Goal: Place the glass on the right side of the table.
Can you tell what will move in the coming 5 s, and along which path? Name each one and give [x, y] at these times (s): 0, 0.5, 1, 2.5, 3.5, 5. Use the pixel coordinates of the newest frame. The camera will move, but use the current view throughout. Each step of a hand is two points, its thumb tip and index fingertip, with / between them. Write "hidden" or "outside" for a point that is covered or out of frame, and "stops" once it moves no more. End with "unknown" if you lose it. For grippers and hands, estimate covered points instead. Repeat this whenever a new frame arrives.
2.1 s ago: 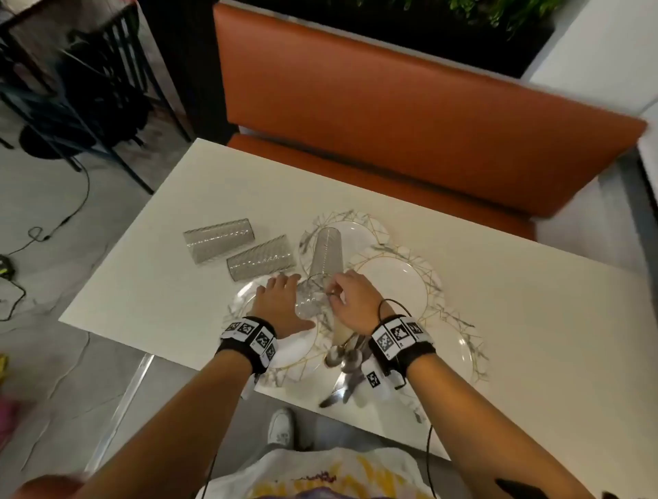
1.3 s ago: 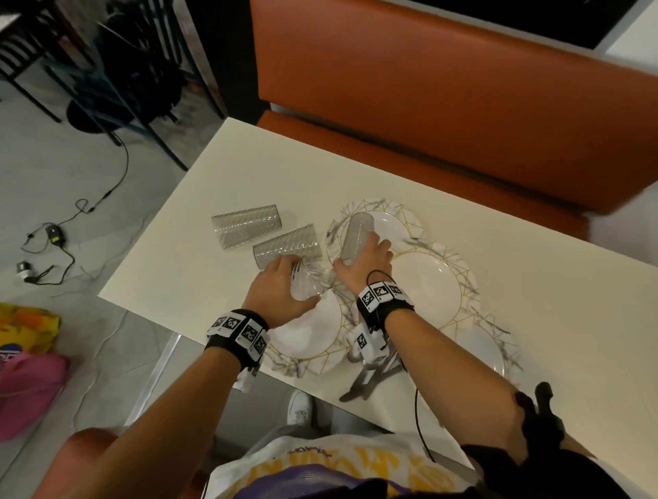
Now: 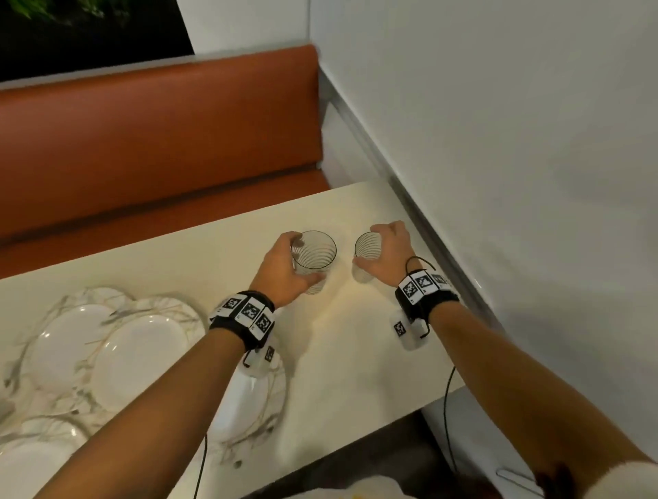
ribbed clear glass: [314, 257] [346, 217] [347, 206] hidden [349, 212] [349, 212]
ribbed clear glass: [367, 254] [378, 203] [380, 193] hidden hidden [384, 197]
ribbed clear glass: hidden hidden hidden outside outside [357, 237]
ribbed clear glass: hidden hidden hidden outside outside [399, 228]
left hand: [324, 277]/[300, 237] [357, 231]/[331, 203] [359, 225]/[327, 192] outside outside [379, 252]/[342, 224]
right hand: [354, 260]/[373, 230] [368, 206]/[385, 182] [370, 196]/[389, 171] outside outside [384, 235]/[409, 208]

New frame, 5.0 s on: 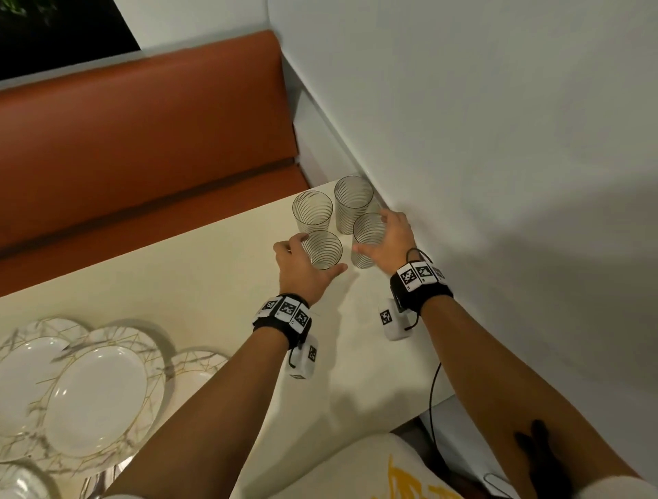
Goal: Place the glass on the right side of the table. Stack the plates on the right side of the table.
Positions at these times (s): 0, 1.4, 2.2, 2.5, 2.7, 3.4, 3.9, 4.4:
ribbed clear glass: [323, 250] [343, 246] stops
ribbed clear glass: [368, 238] [385, 237] stops
white marbled plate with gold lines: [96, 396] [96, 396] [73, 395] [57, 386] [58, 373] [20, 387] [57, 387] [60, 391]
white marbled plate with gold lines: [190, 383] [190, 383] [190, 383] [190, 383] [190, 383] [203, 401] [160, 352] [82, 374]
left hand: [345, 267]/[305, 237] [54, 401]/[57, 391] outside outside/[19, 393] outside outside outside/[4, 382] outside
right hand: [351, 248]/[379, 214] [153, 361]/[153, 342] [135, 344]/[133, 331] [126, 333]/[122, 319] [193, 347]/[197, 333] [232, 358]/[239, 348] [207, 323]/[204, 312] [140, 350]/[144, 331]

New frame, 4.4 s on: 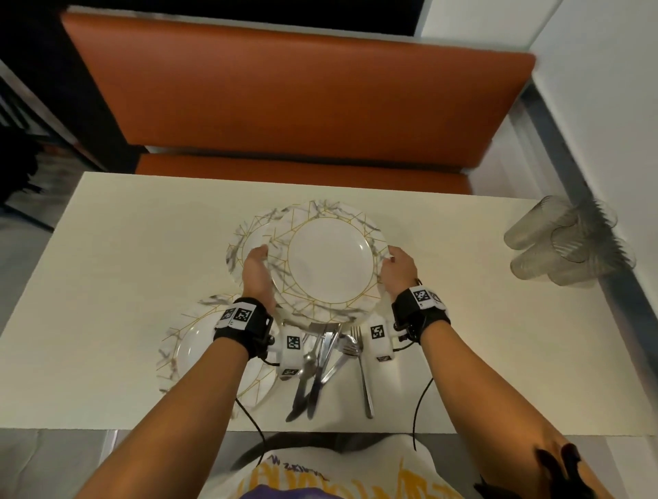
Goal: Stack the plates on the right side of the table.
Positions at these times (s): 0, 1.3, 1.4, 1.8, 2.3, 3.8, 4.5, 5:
white marbled plate with gold lines: [327, 263] [194, 244] [201, 244] [237, 259] [243, 279] [143, 296] [251, 284] [354, 289]
white marbled plate with gold lines: [330, 259] [196, 243] [204, 244] [240, 258] [246, 276] [146, 293] [253, 281] [354, 287]
white marbled plate with gold lines: [257, 247] [304, 234] [314, 225] [302, 245] [242, 274] [142, 292] [250, 280] [356, 287]
white marbled plate with gold lines: [214, 352] [214, 352] [214, 352] [214, 352] [214, 352] [276, 285] [248, 280] [358, 287]
left hand: [267, 247]/[267, 247] [158, 241]/[134, 240] [166, 237]/[147, 236] [205, 250]/[198, 244] [185, 266]/[189, 269] [100, 294]/[83, 287] [170, 282]/[173, 275] [318, 268]/[301, 253]
right hand: [389, 260]/[386, 249] [353, 218]/[349, 215] [365, 204]/[361, 201] [353, 228]/[345, 220] [304, 253]/[299, 241] [329, 240]/[323, 235] [317, 259]/[313, 241] [413, 284]/[411, 267]

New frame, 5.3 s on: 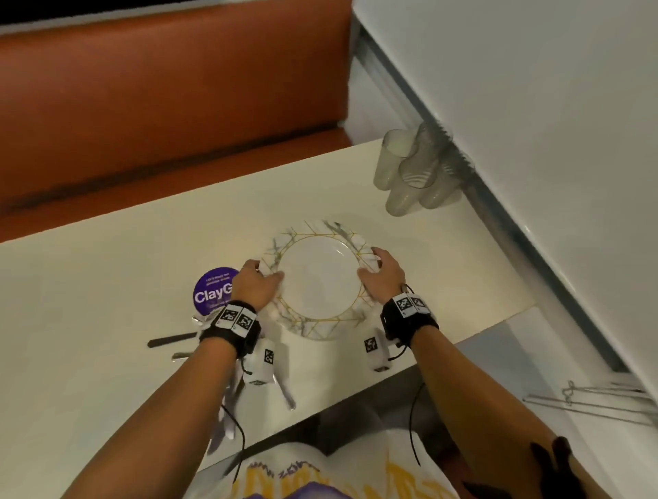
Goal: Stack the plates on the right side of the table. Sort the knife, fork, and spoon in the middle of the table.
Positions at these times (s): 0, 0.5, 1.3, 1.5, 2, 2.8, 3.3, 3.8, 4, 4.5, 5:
white marbled plate with gold lines: [319, 279] [388, 269] [426, 255] [426, 252] stops
white marbled plate with gold lines: [319, 278] [389, 269] [426, 255] [426, 252] stops
white marbled plate with gold lines: [319, 278] [389, 268] [426, 254] [426, 251] stops
white marbled plate with gold lines: [319, 277] [387, 269] [425, 254] [425, 251] [431, 249] stops
steel table knife: [233, 394] [233, 394] [233, 394] [233, 394] [233, 394] [233, 394] [228, 354] [194, 296] [165, 305] [154, 335] [169, 400]
steel table knife: hidden hidden hidden hidden hidden [233, 401] [233, 401] [233, 401] [233, 401] [233, 401] [226, 417]
left hand: [281, 271]/[259, 265] [359, 257]/[337, 252] [386, 254]/[373, 244] [385, 252]/[373, 242] [342, 259]/[346, 257] [171, 337]/[171, 334] [187, 336]/[191, 332] [168, 322]/[174, 319] [143, 317]/[151, 313] [137, 323]/[144, 324] [152, 391]/[157, 378]
right hand: [359, 270]/[370, 250] [426, 268]/[438, 252] [465, 265]/[474, 244] [465, 263]/[475, 241] [414, 251]/[412, 237] [217, 347]/[220, 332] [218, 320]/[225, 314] [228, 266]/[225, 264] [223, 288]/[218, 286] [201, 355]/[201, 351] [229, 401]/[221, 398]

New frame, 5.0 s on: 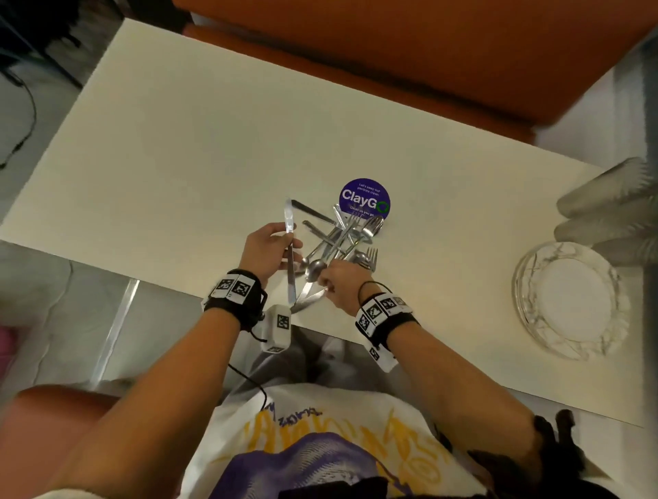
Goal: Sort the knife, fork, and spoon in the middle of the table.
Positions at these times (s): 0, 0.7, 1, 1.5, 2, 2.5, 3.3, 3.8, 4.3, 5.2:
steel table knife: [290, 252] [263, 254] [261, 236] [320, 232] [324, 243] [318, 238] [290, 210] [290, 210] [287, 210] [291, 222]
steel table knife: [314, 297] [307, 278] [321, 226] [330, 227] [326, 240] [321, 236] [292, 211] [292, 211] [289, 211] [294, 223]
steel table knife: [307, 285] [307, 285] [307, 285] [307, 285] [307, 285] [307, 285] [307, 285] [307, 285] [312, 284] [316, 264]
steel spoon: [321, 259] [321, 259] [321, 259] hidden hidden hidden [309, 242] [284, 237] stops
left hand: [289, 236]/[294, 230] [261, 239]/[268, 232] [255, 225]/[270, 219] [321, 222]/[336, 226] [324, 230]/[340, 234] [319, 227]/[336, 234] [278, 231]/[289, 237] [279, 231]/[291, 239] [282, 227]/[290, 239] [278, 241]/[283, 253]
right hand: [326, 287]/[321, 281] [325, 278]/[320, 275] [322, 234]/[324, 230] [331, 225]/[333, 226] [352, 203]/[348, 194] [344, 201]/[338, 189] [318, 255]/[317, 256] [321, 266]/[316, 261] [309, 268]/[323, 259] [310, 286]/[318, 292]

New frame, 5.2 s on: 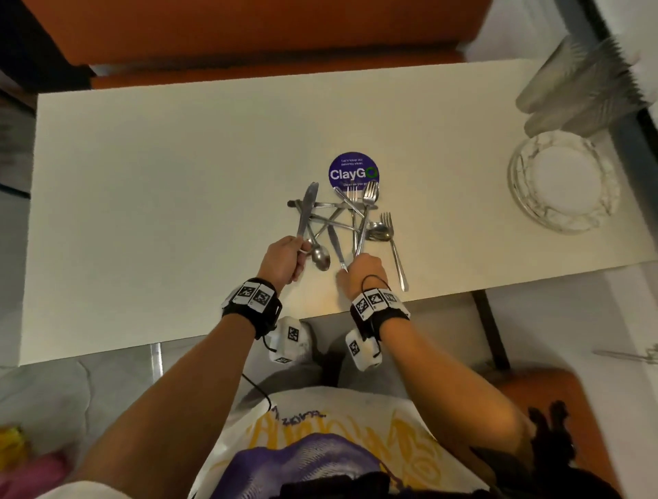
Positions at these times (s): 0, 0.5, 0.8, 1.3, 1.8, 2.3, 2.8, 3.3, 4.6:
steel table knife: [304, 220] [304, 226] [305, 225] [326, 230] [331, 234] [328, 233] [322, 218] [301, 195] [283, 174]
steel table knife: [305, 220] [305, 226] [306, 225] [327, 230] [332, 234] [329, 233] [323, 218] [302, 195] [284, 174]
steel table knife: [338, 250] [338, 258] [346, 255] [330, 229] [332, 237] [328, 235] [323, 218] [302, 195] [285, 173]
left hand: [300, 243]/[309, 251] [293, 248]/[307, 256] [294, 248]/[308, 254] [320, 242]/[331, 249] [328, 240]/[338, 251] [314, 247]/[328, 257] [307, 240]/[308, 248] [289, 223]/[295, 225] [277, 199]/[283, 202]
right hand: [344, 271]/[352, 273] [335, 285]/[344, 288] [347, 280]/[353, 277] [337, 234]/[334, 234] [341, 235]/[338, 235] [353, 217]/[350, 209] [339, 204]/[339, 193] [352, 212]/[358, 207] [332, 200]/[335, 194]

